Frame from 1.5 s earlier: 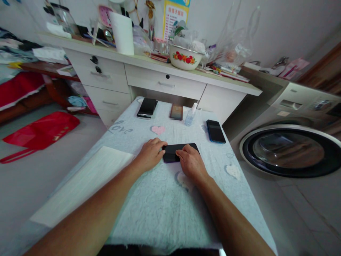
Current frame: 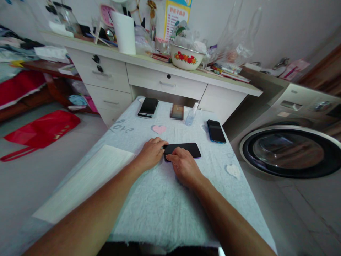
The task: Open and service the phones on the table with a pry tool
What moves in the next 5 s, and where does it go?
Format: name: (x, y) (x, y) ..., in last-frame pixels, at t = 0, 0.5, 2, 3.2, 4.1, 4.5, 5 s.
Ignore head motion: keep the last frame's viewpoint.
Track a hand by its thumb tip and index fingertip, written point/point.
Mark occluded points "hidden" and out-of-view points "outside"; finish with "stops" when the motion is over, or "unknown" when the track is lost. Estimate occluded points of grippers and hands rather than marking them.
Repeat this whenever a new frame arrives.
small orange pry tool: (168, 159) (166, 163) (172, 156) (177, 155) (182, 152) (183, 152) (185, 151)
right hand: (173, 159)/(166, 160) (171, 165)/(165, 167) (177, 157)/(170, 157) (180, 156)/(175, 154) (186, 153)/(179, 151) (186, 152)/(180, 151) (188, 151)/(182, 150)

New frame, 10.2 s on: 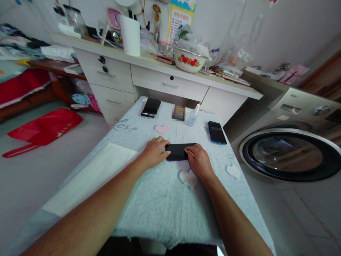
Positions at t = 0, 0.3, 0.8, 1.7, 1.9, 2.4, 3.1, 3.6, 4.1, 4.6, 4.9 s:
small orange pry tool: (186, 151) (186, 152) (186, 152) (184, 156) (182, 157) (181, 161) (186, 159) (195, 157) (198, 157) stops
right hand: (189, 151)/(184, 150) (189, 151)/(184, 150) (189, 152)/(184, 150) (186, 156)/(180, 157) (185, 157)/(179, 158) (184, 161)/(178, 163) (191, 158)/(184, 159) (200, 158)/(194, 158) (203, 157)/(198, 157) stops

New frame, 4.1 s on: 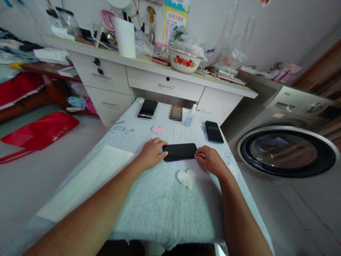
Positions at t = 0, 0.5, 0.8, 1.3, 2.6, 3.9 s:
small orange pry tool: (196, 156) (197, 156) (197, 155) (197, 152) (194, 147) (193, 151)
right hand: (201, 156)/(196, 157) (201, 156)/(196, 157) (201, 155)/(197, 156) (200, 152)/(196, 153) (197, 147)/(193, 149) (196, 151)/(192, 152)

